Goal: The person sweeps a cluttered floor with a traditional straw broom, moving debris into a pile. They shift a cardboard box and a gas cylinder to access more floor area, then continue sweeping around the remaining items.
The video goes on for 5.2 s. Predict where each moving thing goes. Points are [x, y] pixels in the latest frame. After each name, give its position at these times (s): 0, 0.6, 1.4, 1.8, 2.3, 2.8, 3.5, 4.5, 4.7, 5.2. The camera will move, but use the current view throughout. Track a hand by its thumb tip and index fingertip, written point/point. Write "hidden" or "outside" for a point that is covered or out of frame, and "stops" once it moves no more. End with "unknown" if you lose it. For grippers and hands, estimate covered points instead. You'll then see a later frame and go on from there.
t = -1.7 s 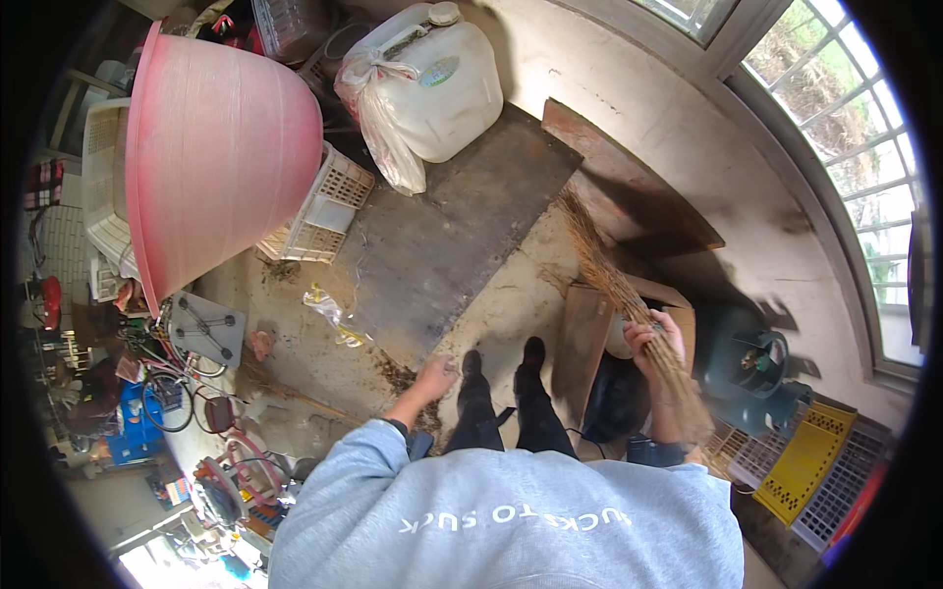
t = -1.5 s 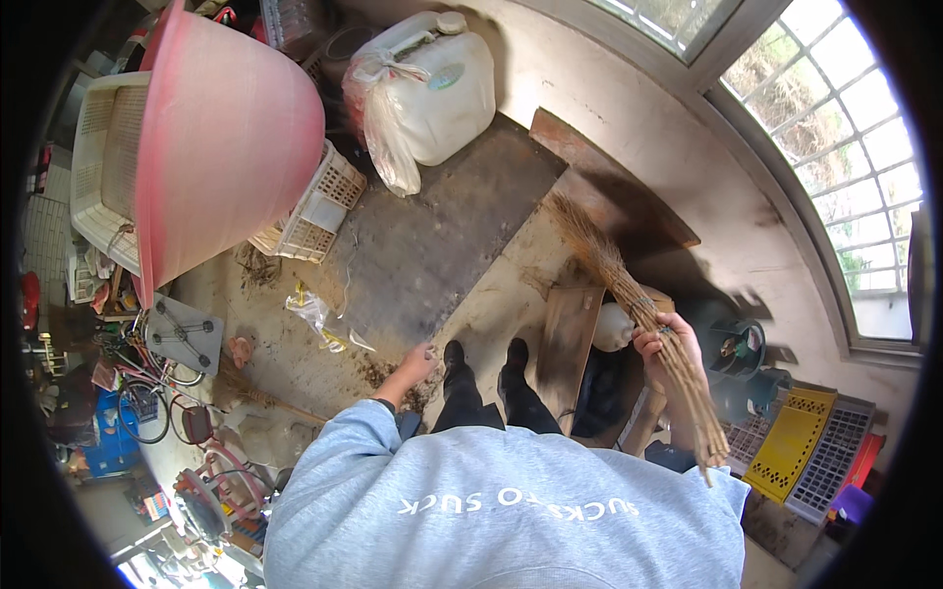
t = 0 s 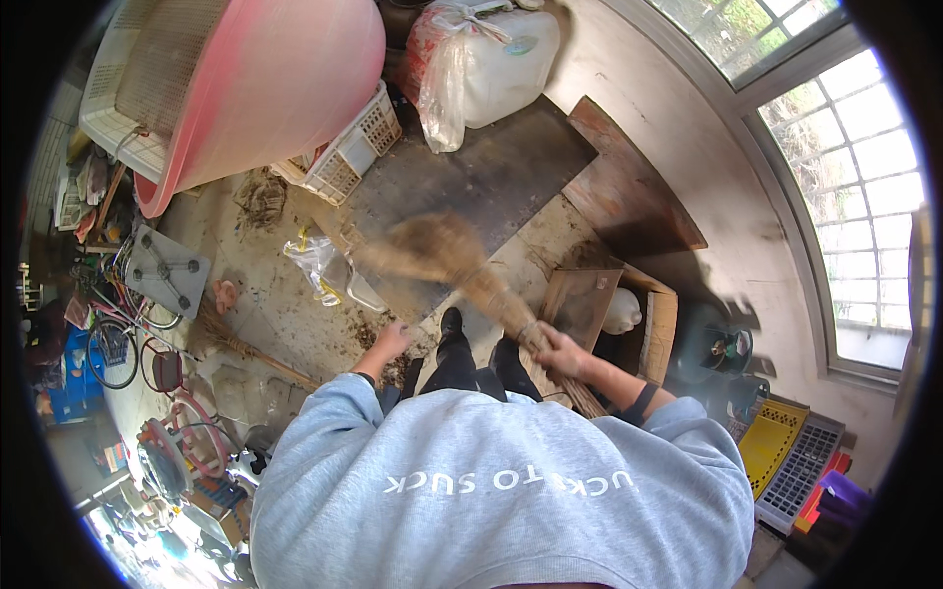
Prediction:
short straw hand broom: [494, 297] [583, 227] [630, 252] [528, 343] [500, 364] [461, 427] [589, 261] [389, 371] [466, 337] [542, 284]
left hand: [409, 333]/[407, 325] [423, 355]/[419, 344] [443, 371]/[437, 359] [415, 392]/[409, 380] [405, 428]/[400, 421] [416, 437]/[406, 426] [419, 391]/[417, 379] [385, 519]/[376, 506] [391, 485]/[382, 456] [447, 355]/[458, 320]
right hand: [535, 358]/[539, 324] [579, 253]/[586, 237] [624, 286]/[625, 277] [556, 412]/[567, 375] [534, 429]/[542, 389] [536, 470]/[529, 434] [577, 275]/[585, 260] [360, 416]/[367, 407] [412, 380]/[413, 382] [497, 291]/[494, 295]

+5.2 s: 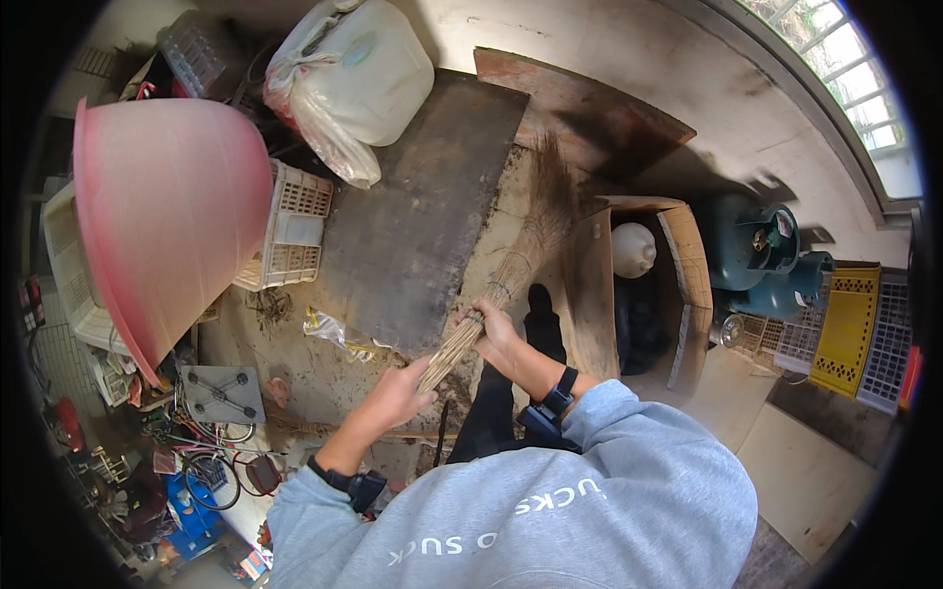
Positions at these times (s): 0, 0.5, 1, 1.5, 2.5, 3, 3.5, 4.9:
short straw hand broom: [510, 277] [529, 257] [430, 181] [468, 217] [502, 247] [517, 239] [516, 242] [510, 269]
left hand: [431, 398]/[430, 358] [411, 419]/[408, 378] [368, 368]/[357, 330] [384, 390]/[378, 351] [422, 289]/[412, 268] [483, 211]/[435, 194] stops
right hand: [470, 304]/[470, 309] [455, 332]/[453, 330] [384, 267]/[389, 260] [417, 302]/[418, 299] [478, 269]/[489, 277] [486, 261]/[501, 272] [486, 271]/[496, 278] [508, 308]/[519, 304]

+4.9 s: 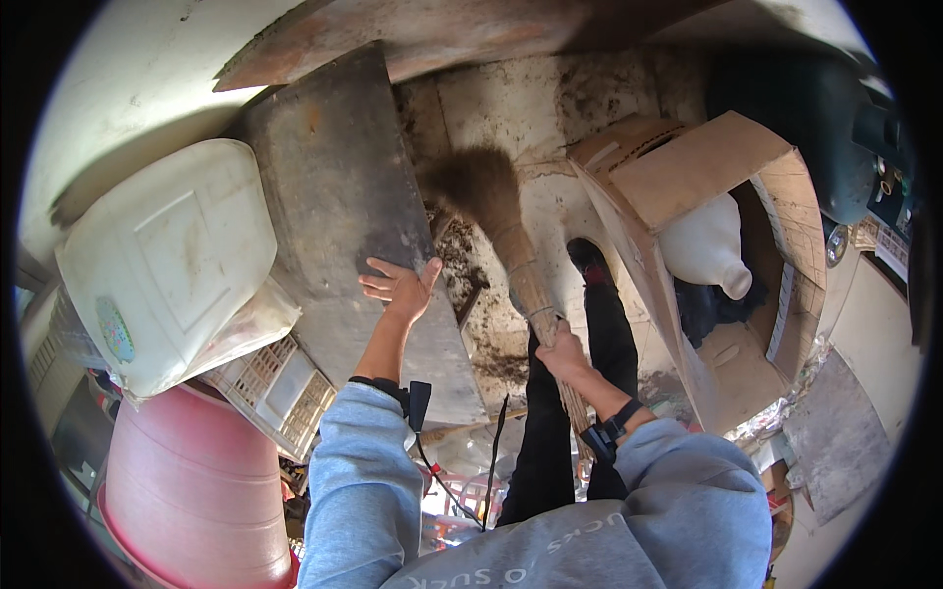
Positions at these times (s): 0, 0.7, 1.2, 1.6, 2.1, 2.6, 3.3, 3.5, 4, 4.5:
short straw hand broom: [526, 280] [564, 226] [582, 347] [577, 351] [548, 241] [505, 245] [486, 237] [478, 205] [469, 214] [461, 206]
right hand: [544, 345]/[557, 322] [558, 283]/[569, 275] [589, 394]/[599, 390] [590, 380]/[598, 391] [546, 279]/[553, 287] [512, 284]/[530, 277] [514, 281]/[526, 265] [514, 259]/[524, 241] [502, 268]/[511, 255] [495, 256]/[503, 245]

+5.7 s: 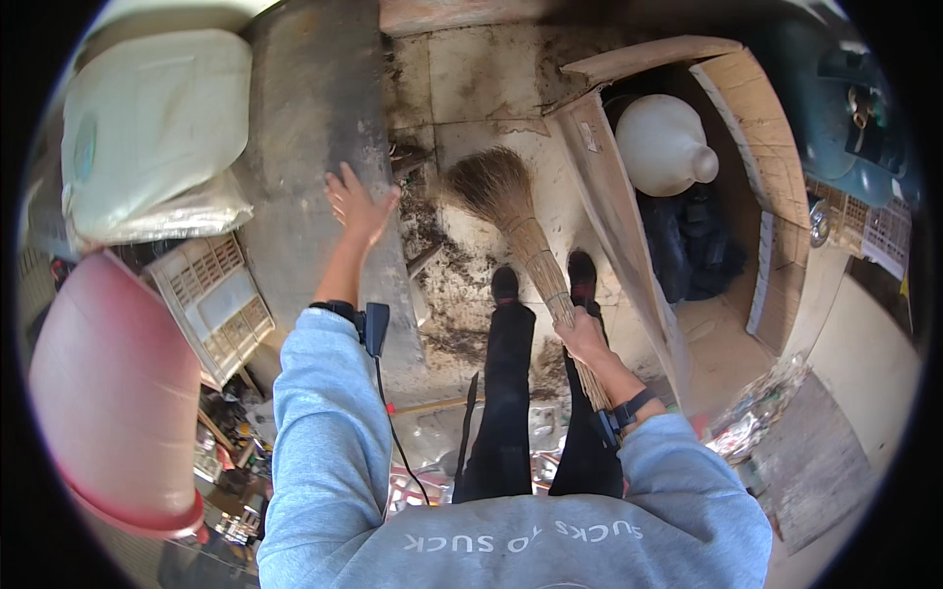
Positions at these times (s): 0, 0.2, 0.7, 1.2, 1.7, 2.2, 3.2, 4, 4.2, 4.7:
short straw hand broom: [539, 265] [553, 240] [547, 340] [541, 369] [590, 353] [519, 422] [397, 466] [324, 417] [323, 413] [304, 410]
left hand: [398, 193]/[341, 169] [434, 290]/[402, 261] [489, 415]/[475, 399] [531, 449]/[522, 439] [564, 457]/[556, 447] [552, 476]/[552, 463] [431, 518]/[431, 502] [379, 467]/[382, 460] [374, 447]/[376, 448] [376, 400]/[385, 395]
right hand: [557, 321]/[571, 314] [556, 289]/[566, 292] [555, 368]/[567, 367] [549, 389]/[557, 388] [593, 371]/[597, 381] [537, 430]/[547, 440] [411, 449]/[423, 455] [334, 421]/[341, 424] [308, 410]/[316, 412] [273, 422]/[285, 425]

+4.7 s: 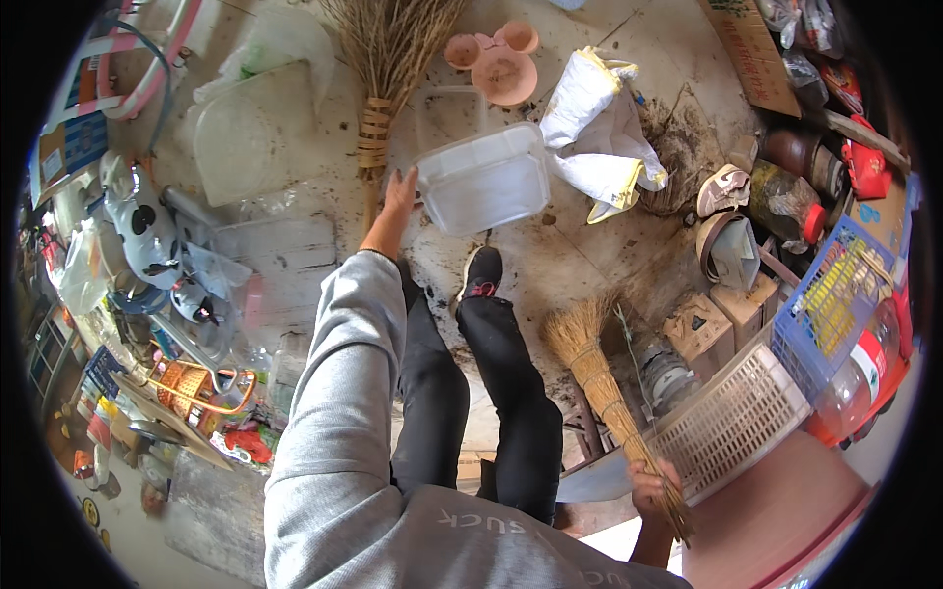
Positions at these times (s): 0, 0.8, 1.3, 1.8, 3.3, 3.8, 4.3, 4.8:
short straw hand broom: [611, 409] [619, 412] [632, 379] hidden [670, 488] [580, 470] [544, 488] [528, 477]
white rectangular plastic tub: [485, 181] [501, 283] [569, 278] [476, 288] hidden hidden hidden hidden
left hand: [417, 170]/[408, 170] [440, 461]/[440, 461] [412, 554]/[440, 526] [251, 527]/[272, 489] unknown
right hand: [666, 460]/[643, 459] [655, 415]/[637, 420] [647, 365]/[645, 360] [564, 334]/[544, 328] [690, 482]/[659, 481] [635, 470]/[630, 480] [551, 496]/[539, 497] [513, 514]/[506, 514]

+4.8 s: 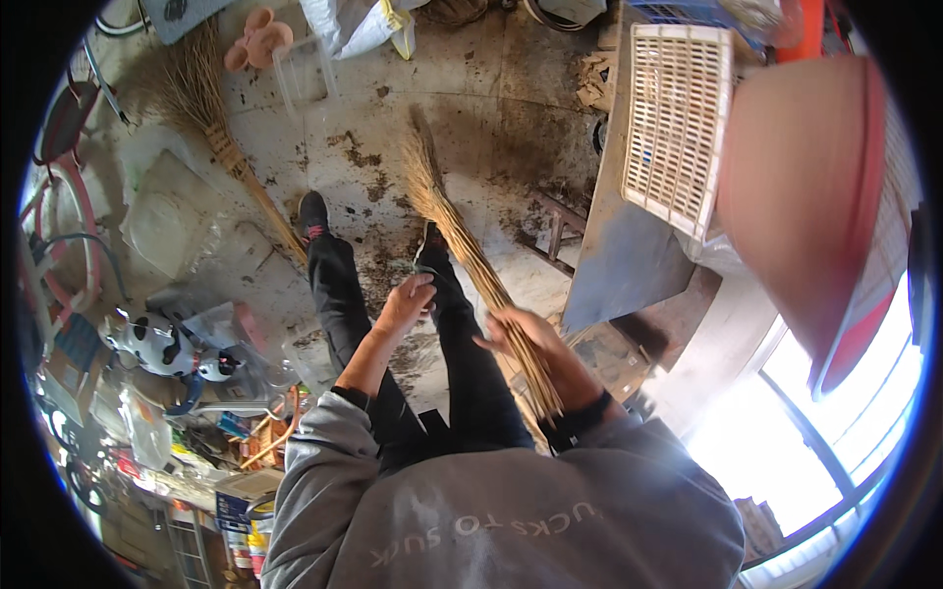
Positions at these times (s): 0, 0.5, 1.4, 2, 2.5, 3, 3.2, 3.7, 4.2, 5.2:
short straw hand broom: [474, 265] [537, 215] [528, 209] [497, 212] [515, 222] [529, 194] [540, 203] [519, 207] [500, 209] [547, 360]
left hand: [428, 286]/[430, 279] [443, 266]/[442, 258] [422, 231]/[421, 224] [425, 225]/[425, 220] [426, 225]/[425, 217] [424, 224]/[422, 217] [421, 223]/[419, 217] [419, 224]/[419, 216] [414, 253]/[411, 247] [276, 235]/[272, 221]
right hand: [493, 314]/[488, 319] [527, 266]/[526, 271] [514, 238]/[514, 246] [485, 282]/[488, 285] [494, 285]/[495, 290] [526, 203]/[525, 212] [532, 223]/[531, 231] [506, 263]/[504, 266] [511, 301]/[517, 303] [527, 414]/[528, 422]

